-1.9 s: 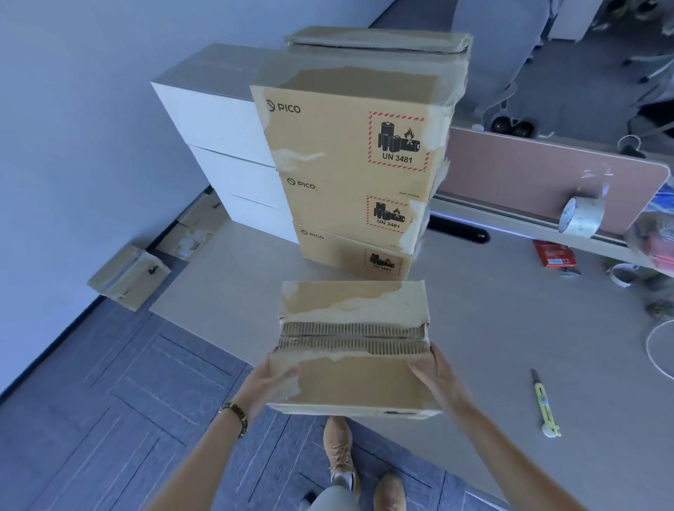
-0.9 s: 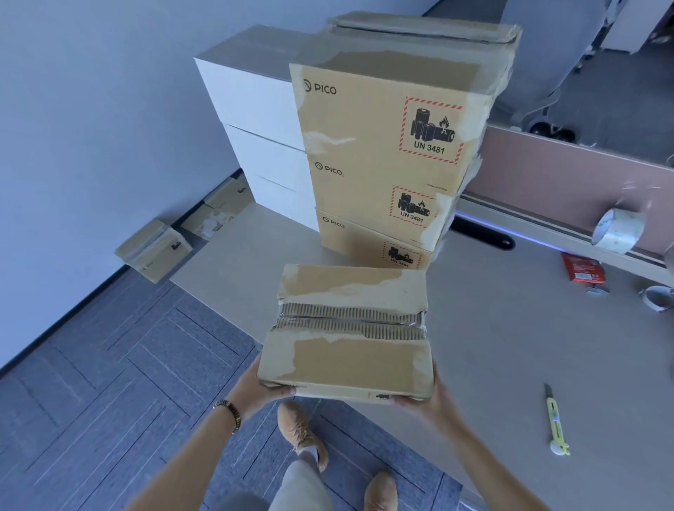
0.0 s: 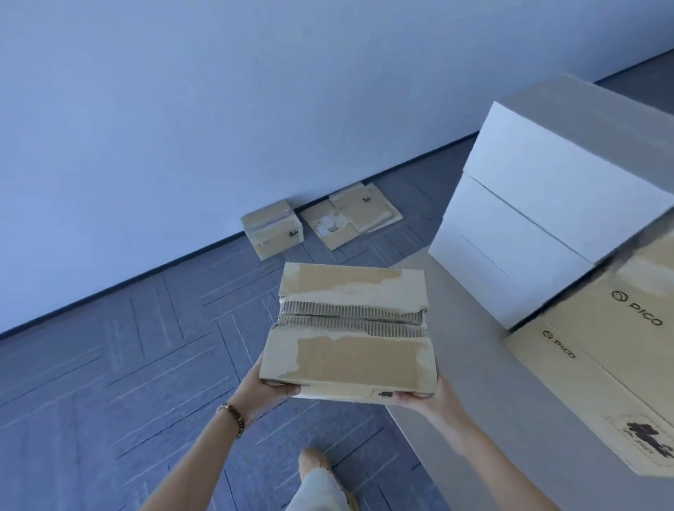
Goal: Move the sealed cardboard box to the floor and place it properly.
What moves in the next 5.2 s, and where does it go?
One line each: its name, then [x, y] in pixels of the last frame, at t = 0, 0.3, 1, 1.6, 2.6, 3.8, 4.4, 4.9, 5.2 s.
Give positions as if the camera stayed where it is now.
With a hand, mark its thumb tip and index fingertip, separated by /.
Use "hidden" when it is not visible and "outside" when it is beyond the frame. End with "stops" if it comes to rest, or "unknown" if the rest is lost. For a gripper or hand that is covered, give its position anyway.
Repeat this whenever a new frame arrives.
cardboard box with torn corrugated seam: [351, 332] [243, 285] [82, 209] [72, 201] [143, 269] [149, 271] [148, 270] [118, 236] [118, 236]
left hand: [299, 398]/[291, 359] [213, 353]/[207, 330] [78, 274]/[71, 270] [70, 254]/[71, 255] [141, 298]/[137, 295] [146, 303]/[140, 298] [144, 306]/[136, 306] [131, 272]/[128, 272] [125, 218]/[127, 218]
right hand: [391, 405]/[407, 362] [303, 340]/[313, 308] [150, 242]/[160, 225] [123, 225]/[135, 214] [176, 282]/[178, 268] [178, 285]/[182, 272] [179, 282]/[182, 275] [162, 254]/[172, 253] [150, 205]/[162, 209]

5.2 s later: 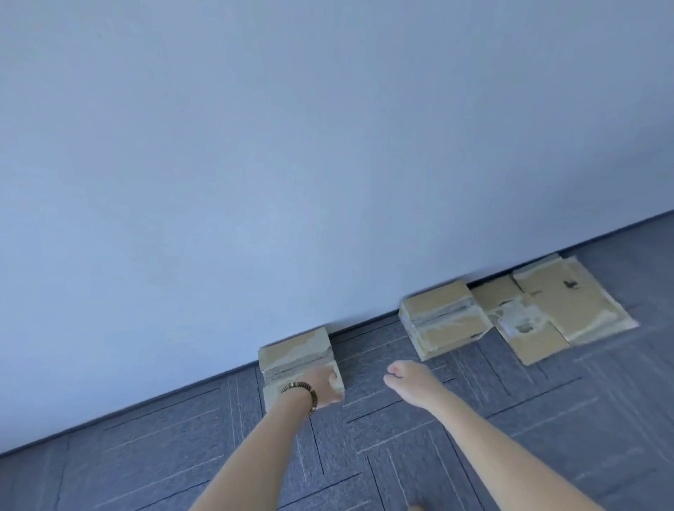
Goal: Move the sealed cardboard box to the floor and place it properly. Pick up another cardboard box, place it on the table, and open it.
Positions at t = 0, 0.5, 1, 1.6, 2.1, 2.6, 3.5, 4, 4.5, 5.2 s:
left hand: [342, 394]/[335, 378] [550, 425]/[531, 387] outside unknown
right hand: [386, 376]/[390, 368] [659, 461]/[640, 435] unknown

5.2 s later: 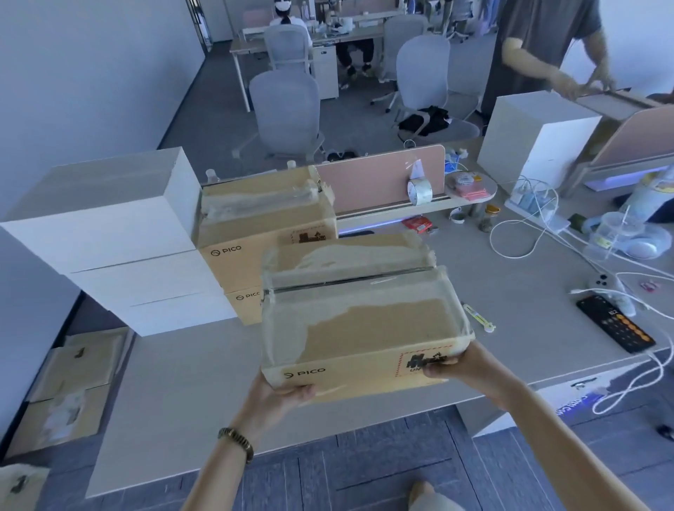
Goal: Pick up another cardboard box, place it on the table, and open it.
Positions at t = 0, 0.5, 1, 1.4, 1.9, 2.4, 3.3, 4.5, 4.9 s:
brown PICO cardboard box: [363, 318] [352, 359] [354, 358] [355, 352] [355, 350] [356, 354] [360, 370] [372, 365] [370, 367]
left hand: [315, 395]/[308, 367] [315, 427]/[310, 404] [330, 426]/[310, 407] [334, 426]/[313, 406] [312, 403]/[290, 374] [277, 388]/[294, 386] [321, 426]/[309, 376] [322, 325]/[297, 300] [314, 328]/[287, 317]
right hand: [425, 378]/[421, 353] [410, 401]/[408, 377] [405, 409]/[409, 392] [407, 408]/[410, 387] [408, 384]/[421, 341] [452, 336]/[429, 355] [424, 408]/[419, 354] [397, 301]/[396, 272] [387, 297]/[390, 279]

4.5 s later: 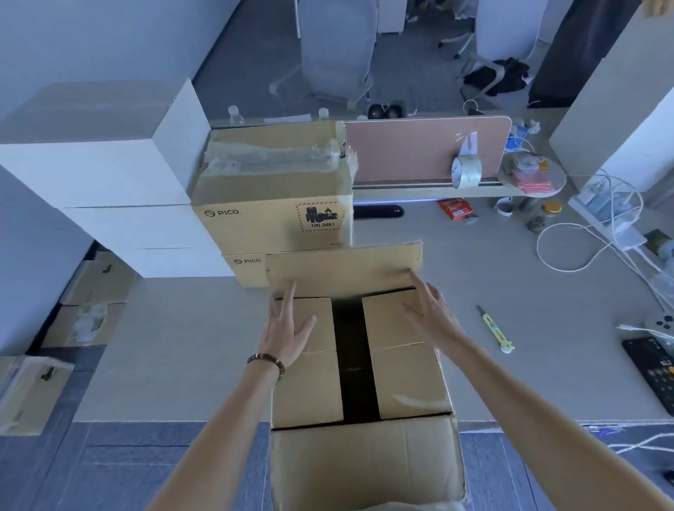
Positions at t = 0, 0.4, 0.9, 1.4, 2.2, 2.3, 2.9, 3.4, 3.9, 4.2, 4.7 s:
brown PICO cardboard box: [360, 369] [355, 375] [350, 383] [347, 361] [345, 354] [344, 353] [342, 354] [339, 351] [342, 358] stops
left hand: [314, 315]/[292, 281] [306, 316]/[280, 295] [290, 302]/[282, 294] [290, 272]/[273, 262] [321, 329]/[318, 303] [323, 343]/[319, 317] [304, 330]/[304, 300] [209, 337]/[223, 311] [273, 343]/[246, 311] [263, 335]/[247, 299] [262, 337]/[254, 307]
right hand: [405, 305]/[411, 271] [395, 296]/[404, 274] [390, 290]/[394, 292] [368, 265]/[383, 258] [332, 336]/[335, 315] [337, 342]/[339, 318] [365, 321]/[353, 295] [448, 318]/[433, 282] [400, 329]/[422, 311] [397, 316]/[415, 294] [403, 318]/[407, 309]

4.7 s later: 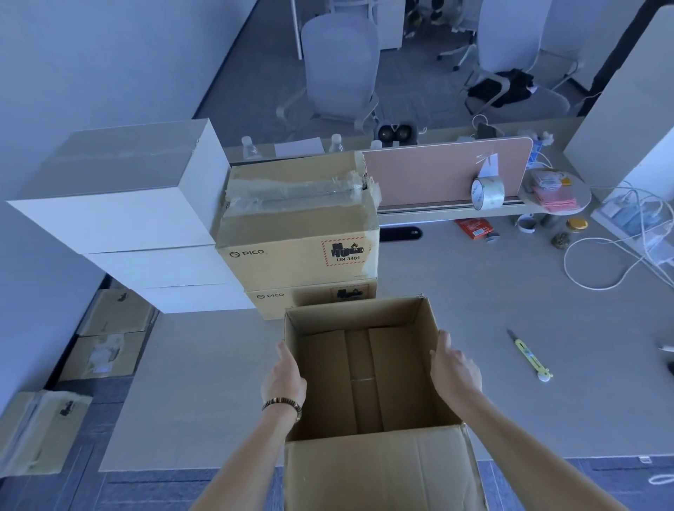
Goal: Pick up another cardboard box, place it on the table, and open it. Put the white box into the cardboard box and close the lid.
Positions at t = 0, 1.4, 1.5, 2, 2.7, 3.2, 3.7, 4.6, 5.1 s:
brown PICO cardboard box: [371, 388] [390, 363] stops
white box: [124, 186] [124, 186] [124, 186] [124, 186] [128, 186] [126, 186] [92, 211] [69, 265] [54, 317]
left hand: [290, 377]/[281, 345] [233, 342]/[208, 320] [211, 332]/[186, 308] [103, 273]/[75, 253] [88, 239]/[86, 214] [79, 229]/[86, 212] [33, 253]/[52, 235] [20, 341]/[21, 315] outside/[11, 387]
right hand: [437, 353]/[440, 343] [318, 319]/[328, 290] [287, 305]/[298, 274] [183, 239]/[209, 208] [162, 224]/[193, 192] [160, 228]/[202, 170] [138, 255]/[180, 197] [129, 315]/[157, 259] [154, 360]/[163, 290]

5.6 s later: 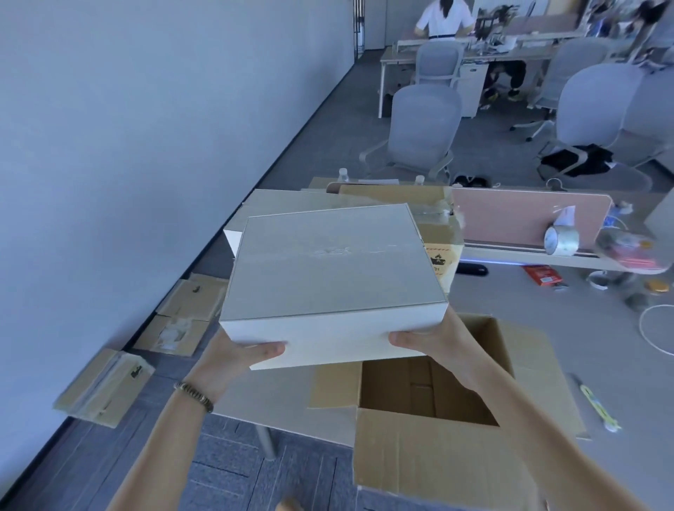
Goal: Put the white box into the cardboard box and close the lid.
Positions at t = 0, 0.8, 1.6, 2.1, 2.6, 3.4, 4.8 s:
brown PICO cardboard box: [442, 400] [442, 400] [442, 400] [442, 400] [442, 400] [442, 400] [423, 413]
white box: [333, 286] [449, 332] [454, 342] [444, 352] [442, 353] [437, 362] [448, 376]
left hand: [289, 354]/[279, 328] [393, 381]/[389, 355] [404, 389]/[396, 363] [397, 403]/[377, 366] [398, 392]/[376, 361] [383, 383]/[362, 342] [365, 343]/[364, 350]
right hand: [388, 343]/[400, 290] [494, 389]/[499, 352] [503, 393]/[500, 368] [484, 402]/[509, 351] [487, 403]/[510, 353] [486, 396]/[509, 358] [564, 370]/[569, 346]

